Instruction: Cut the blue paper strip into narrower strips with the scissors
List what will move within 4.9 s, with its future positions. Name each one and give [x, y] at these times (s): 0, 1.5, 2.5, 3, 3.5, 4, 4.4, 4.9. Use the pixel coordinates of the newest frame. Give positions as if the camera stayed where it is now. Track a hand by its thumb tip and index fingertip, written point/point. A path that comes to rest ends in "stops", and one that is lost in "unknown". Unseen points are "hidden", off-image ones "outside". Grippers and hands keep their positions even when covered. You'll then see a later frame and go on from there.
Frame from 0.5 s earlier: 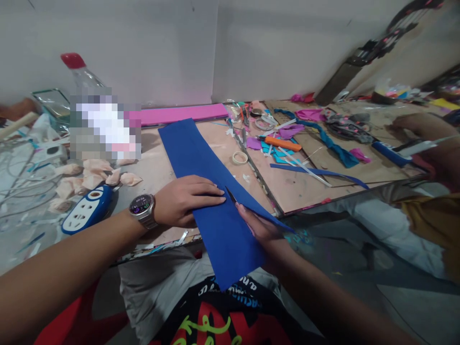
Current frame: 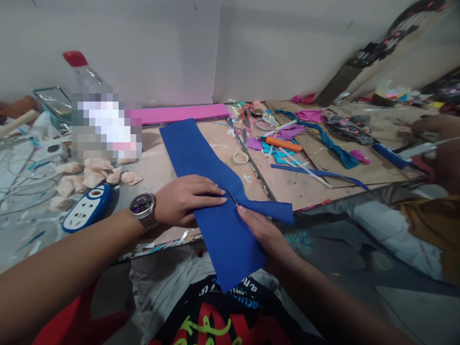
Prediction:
left hand: [208, 217]/[228, 202] [208, 217]/[227, 201] [208, 219]/[228, 200] [209, 219]/[228, 201] [210, 219]/[230, 203] [209, 213]/[229, 198] [207, 205]/[225, 182] [206, 209]/[228, 186]
right hand: [234, 204]/[227, 205] [239, 205]/[232, 216] [238, 204]/[240, 219] [237, 207]/[234, 219] [239, 204]/[238, 225] [236, 204]/[236, 222] [236, 200]/[227, 208] [235, 200]/[226, 208]

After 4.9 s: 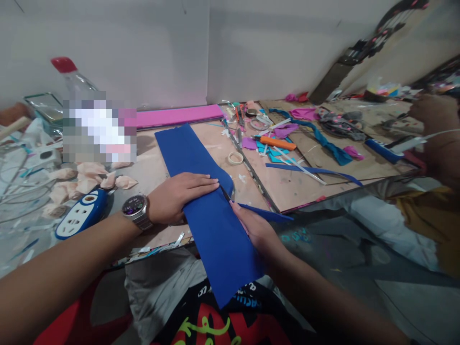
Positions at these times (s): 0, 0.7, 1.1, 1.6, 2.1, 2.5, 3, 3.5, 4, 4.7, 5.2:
wide blue paper strip: [208, 204] [208, 205] [208, 206] [208, 206] [209, 205] [208, 203] [208, 206] [208, 206] [209, 205] [212, 213] [210, 213]
pink-handled scissors: [231, 202] [232, 202] [232, 204] [232, 205] [231, 202] [235, 203] [234, 204] [233, 205] [238, 212] [229, 201] [230, 203]
left hand: [201, 211]/[222, 186] [203, 210]/[221, 191] [203, 208]/[220, 192] [203, 209]/[220, 192] [203, 209]/[220, 191] [200, 204]/[217, 188] [204, 210]/[220, 193] [204, 210]/[221, 194] [201, 207]/[219, 190] [205, 218]/[226, 201] [205, 219]/[226, 201]

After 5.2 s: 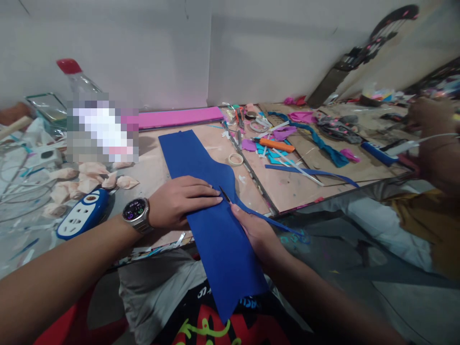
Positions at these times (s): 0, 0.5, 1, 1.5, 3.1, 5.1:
left hand: [207, 219]/[227, 201] [207, 216]/[225, 200] [205, 213]/[222, 186] [207, 218]/[225, 194] [208, 217]/[226, 199] [202, 209]/[222, 181]
right hand: [228, 202]/[221, 211] [228, 202]/[222, 211] [230, 199]/[236, 223] [229, 200]/[224, 213] unknown

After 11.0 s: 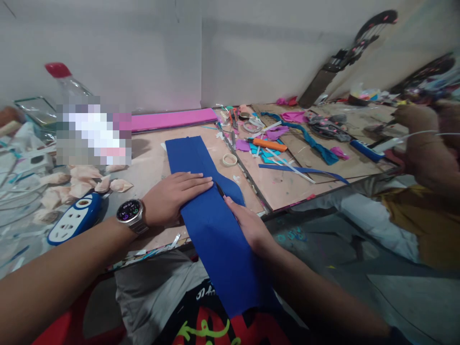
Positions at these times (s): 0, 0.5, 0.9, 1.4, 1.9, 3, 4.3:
left hand: [198, 213]/[216, 185] [200, 213]/[218, 194] [199, 213]/[216, 192] [199, 212]/[216, 191] [200, 213]/[216, 188] [195, 204]/[212, 182] [196, 204]/[211, 176]

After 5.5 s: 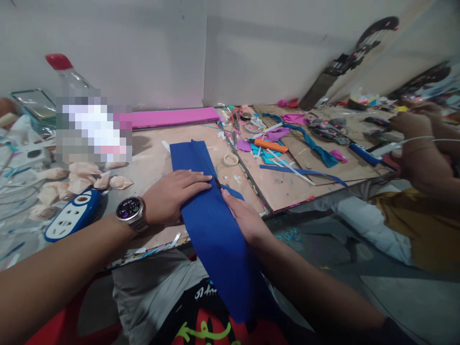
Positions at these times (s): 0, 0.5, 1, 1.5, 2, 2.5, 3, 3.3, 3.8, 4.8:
wide blue paper strip: [208, 216] [208, 216] [208, 216] [208, 216] [209, 215] [208, 215] [208, 215] [208, 215] [206, 212] [198, 198]
pink-handled scissors: hidden [221, 191] [221, 190] [222, 190] [222, 190] [222, 193] [222, 193] [222, 193] [234, 204] [207, 152]
left hand: [197, 211]/[212, 188] [197, 210]/[212, 188] [198, 212]/[213, 187] [198, 211]/[213, 186] [197, 209]/[215, 185] [196, 205]/[214, 179] [196, 205]/[213, 180] [196, 205]/[214, 180] [195, 199]/[209, 174] [176, 156]/[171, 152]

